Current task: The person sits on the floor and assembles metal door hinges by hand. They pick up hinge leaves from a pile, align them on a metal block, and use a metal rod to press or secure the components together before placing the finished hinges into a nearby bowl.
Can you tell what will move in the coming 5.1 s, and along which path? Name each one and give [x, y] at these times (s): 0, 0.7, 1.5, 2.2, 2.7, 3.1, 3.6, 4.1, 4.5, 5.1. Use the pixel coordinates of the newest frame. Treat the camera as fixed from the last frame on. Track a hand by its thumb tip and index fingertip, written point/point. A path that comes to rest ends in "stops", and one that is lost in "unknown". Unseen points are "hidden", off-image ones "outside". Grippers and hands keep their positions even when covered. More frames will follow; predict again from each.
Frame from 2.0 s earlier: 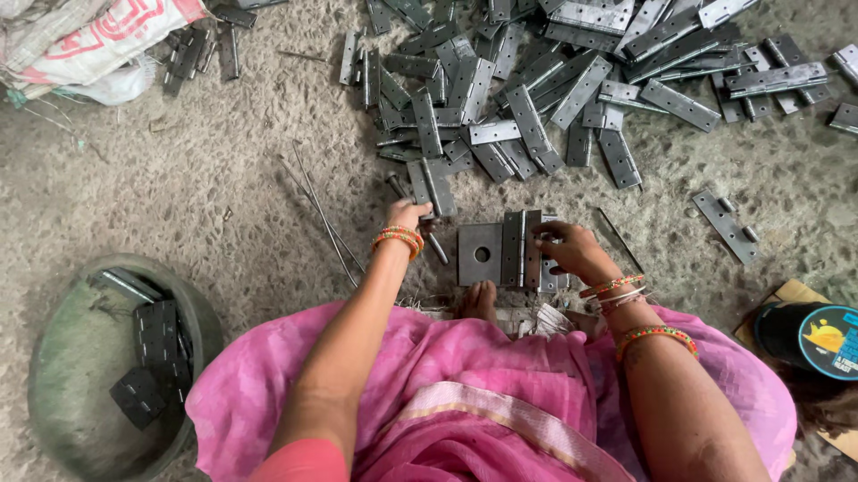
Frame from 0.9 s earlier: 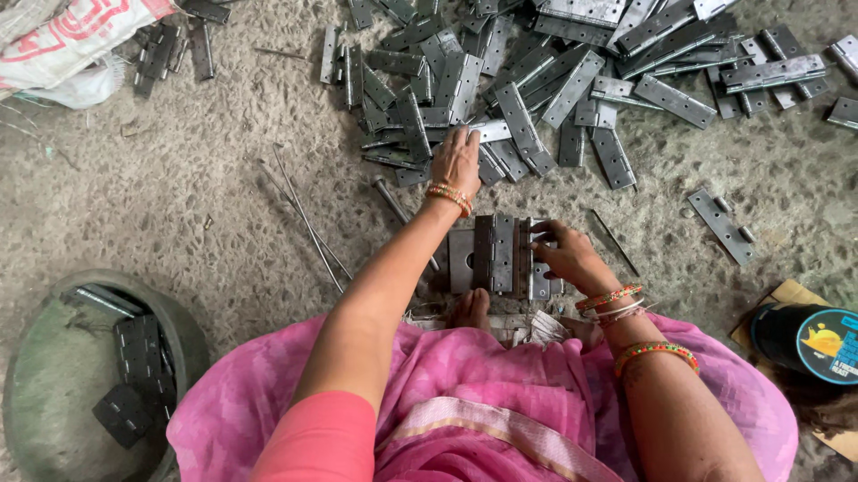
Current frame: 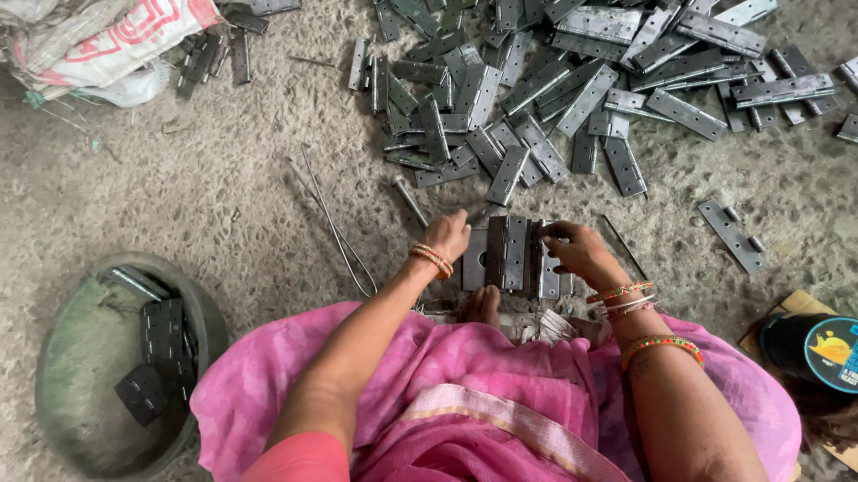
stack of metal hinges: [528, 256] [528, 256] [528, 256] [528, 256] [518, 269] [532, 272] [529, 263] [535, 263] [519, 268] [505, 253]
steel door hinge: [472, 218] [458, 245] [525, 227] [512, 244] [498, 255] hidden hidden hidden hidden hidden
left hand: [468, 222]/[462, 219] [451, 268]/[441, 255] [505, 250]/[499, 246] [495, 250]/[490, 238] [477, 256]/[472, 252] [515, 263]/[512, 262] [524, 269]/[516, 253] [528, 262]/[500, 247] [521, 274]/[490, 257] [506, 261]/[487, 223]
right hand: [546, 241]/[541, 233] [552, 222]/[549, 213] [525, 228]/[525, 217] [531, 229]/[524, 217] [563, 237]/[563, 245] [552, 228]/[556, 259] [521, 249]/[575, 255] [530, 257]/[566, 257] [522, 257]/[540, 263] [512, 262]/[518, 235]

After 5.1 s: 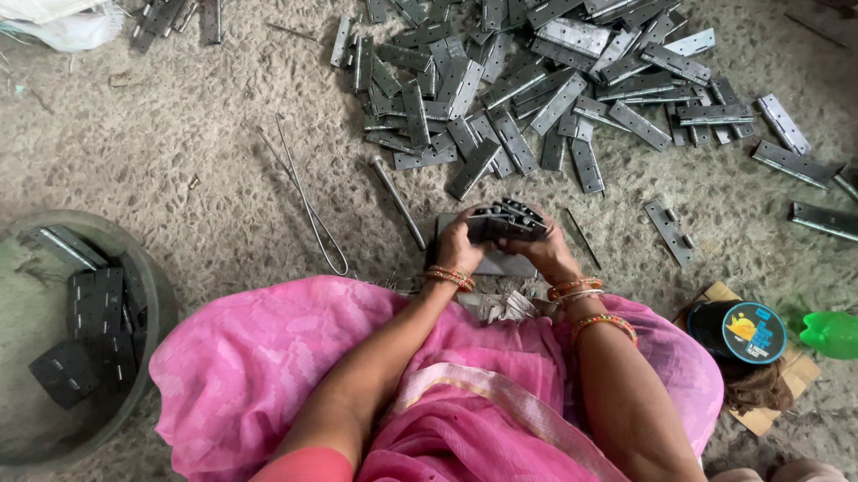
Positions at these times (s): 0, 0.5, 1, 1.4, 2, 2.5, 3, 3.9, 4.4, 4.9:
long metal rod with bolt head: [399, 204] [399, 204] [399, 204] [399, 204] [395, 201] [442, 168] [493, 234] [498, 233] [492, 230] [478, 215]
left hand: [498, 239]/[482, 198] [497, 246]/[491, 210] [491, 231]/[491, 204] [481, 238]/[486, 207] [418, 231]/[394, 206] [435, 214]/[431, 215] [478, 267]/[470, 260] [480, 263]/[471, 254] [473, 263]/[466, 249] [459, 256]/[452, 245]
right hand: [506, 239]/[513, 212] [499, 249]/[506, 220] [501, 241]/[505, 211] [494, 245]/[501, 212] [487, 244]/[489, 215] [492, 243]/[495, 215] stops

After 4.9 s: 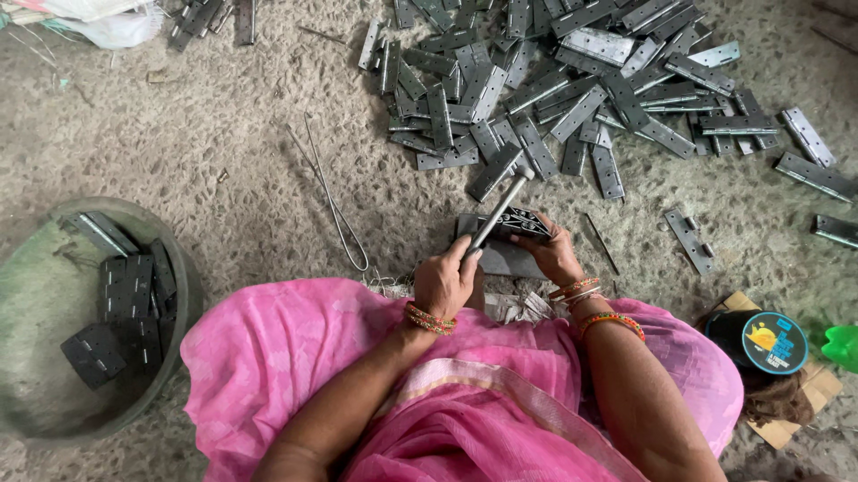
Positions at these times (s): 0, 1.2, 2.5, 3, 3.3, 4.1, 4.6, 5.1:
long metal rod with bolt head: [495, 217] [430, 223] stops
stack of metal hinges: [515, 226] [547, 185] [277, 176] [116, 309] stops
left hand: [477, 253]/[471, 242] [535, 197]/[525, 159] [220, 253]/[221, 238] [194, 246]/[197, 247] [328, 223]/[331, 221] [448, 259]/[450, 258] [500, 191]/[489, 162] [492, 195]/[485, 185]
right hand: [512, 240]/[514, 219] [543, 200]/[544, 191] [228, 307]/[243, 223] [429, 264]/[413, 239] [561, 237]/[550, 222] [577, 207]/[572, 204] [581, 195]/[575, 188] [581, 194]/[578, 186]

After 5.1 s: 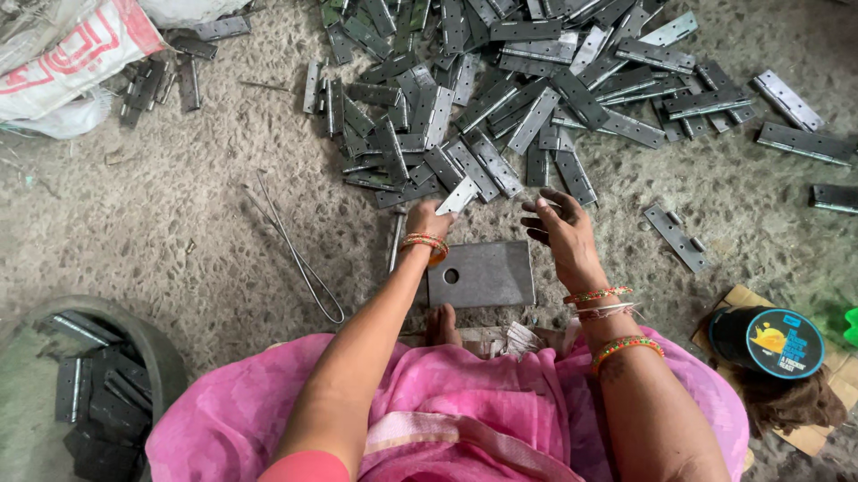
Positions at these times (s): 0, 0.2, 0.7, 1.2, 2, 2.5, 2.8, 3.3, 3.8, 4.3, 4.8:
steel door hinge: [456, 198] [431, 197] [476, 257] [481, 253] [491, 254] [503, 263] [508, 268] stops
steel door hinge: [446, 170] [446, 170] [446, 170] [446, 170] [446, 170] [446, 170] [446, 170] [441, 171] [427, 223] [500, 244] [490, 247]
left hand: [457, 212]/[448, 203] [433, 224]/[423, 210] [468, 277]/[460, 263] [459, 250]/[464, 253] [468, 262]/[476, 243] [480, 241]/[476, 229] [458, 186]/[437, 180] [455, 189]/[437, 175] [432, 248]/[418, 226] [494, 266]/[483, 253] [470, 245]/[481, 245]
right hand: [541, 202]/[540, 191] [537, 205]/[536, 196] [495, 238]/[503, 233] [501, 235]/[498, 217] [514, 253]/[491, 240] [524, 248]/[526, 228] [531, 241]/[531, 216] [526, 238]/[523, 214] [522, 239]/[518, 215] [495, 233]/[501, 230] [502, 236]/[496, 208]

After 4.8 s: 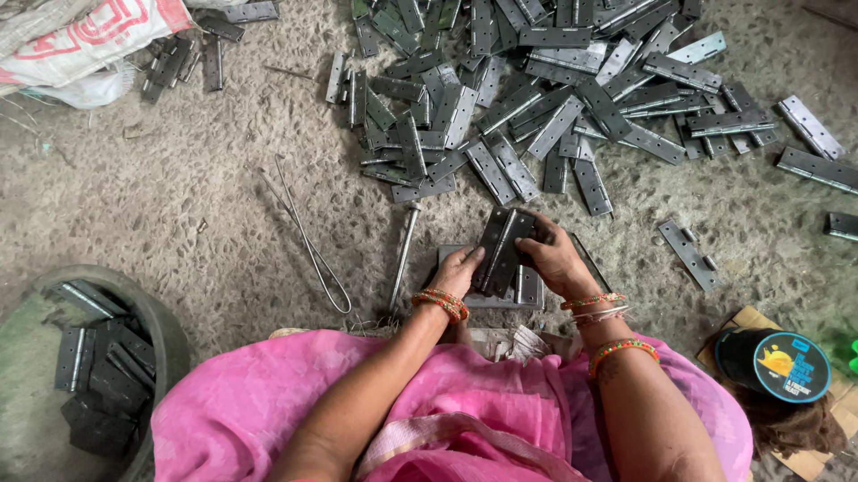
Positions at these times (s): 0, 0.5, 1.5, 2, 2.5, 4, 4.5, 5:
steel door hinge: [504, 250] [520, 276] [523, 276] [523, 276] [523, 276] [523, 276] hidden hidden
steel door hinge: [491, 171] [491, 171] [491, 171] [478, 200] [457, 245] [506, 258] [514, 268] [505, 272]
left hand: [483, 247]/[494, 248] [504, 283]/[498, 277] [492, 173]/[478, 125] [477, 184]/[473, 170] [458, 241]/[457, 231] [486, 265]/[477, 254] [506, 279]/[496, 264] [425, 150]/[393, 139]
right hand: [517, 241]/[513, 212] [532, 260]/[530, 233] [539, 247]/[532, 224] [541, 240]/[537, 217] [549, 245]/[541, 220] [520, 244]/[519, 223] [527, 252]/[527, 237] [527, 240]/[527, 225]

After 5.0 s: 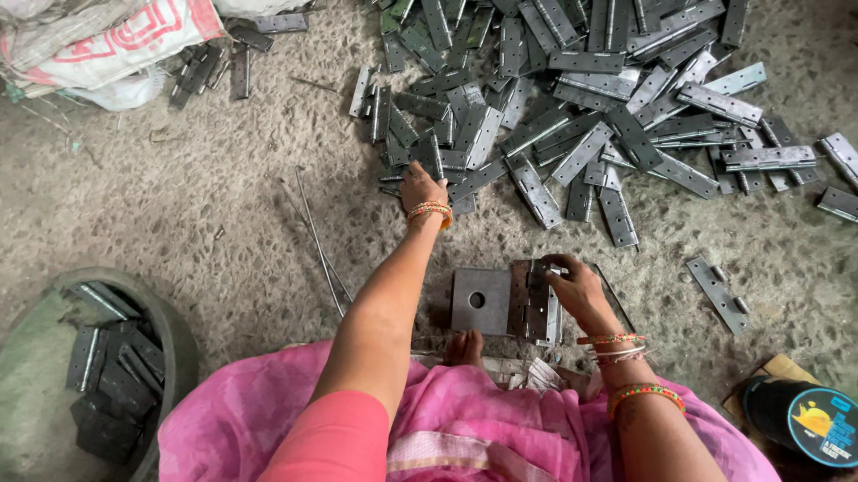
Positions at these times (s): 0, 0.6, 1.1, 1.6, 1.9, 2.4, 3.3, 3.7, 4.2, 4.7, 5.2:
steel door hinge: [430, 158] [456, 224] [471, 283] [501, 280] [489, 270] [470, 281] [536, 304] stops
steel door hinge: [411, 198] [411, 198] [411, 198] [411, 198] [411, 198] [411, 198] [411, 198] [411, 198] [408, 197] [418, 217] [437, 240]
left hand: [448, 176]/[416, 163] [456, 235]/[450, 232] [458, 304]/[451, 290] [494, 297]/[481, 279] [455, 279]/[447, 263] [451, 277]/[460, 252] [519, 289]/[507, 256] [420, 210]/[423, 187] [426, 201]/[437, 190] [426, 224]/[433, 209] [431, 224]/[424, 206]
right hand: [549, 275]/[549, 258] [550, 278]/[550, 261] [540, 276]/[537, 265] [524, 277]/[523, 255] [528, 269]/[524, 264] [545, 260]/[536, 255] [551, 303]/[558, 294] [552, 303]/[556, 292] [549, 304]/[563, 282] [551, 293]/[562, 273] [559, 282]/[567, 258]

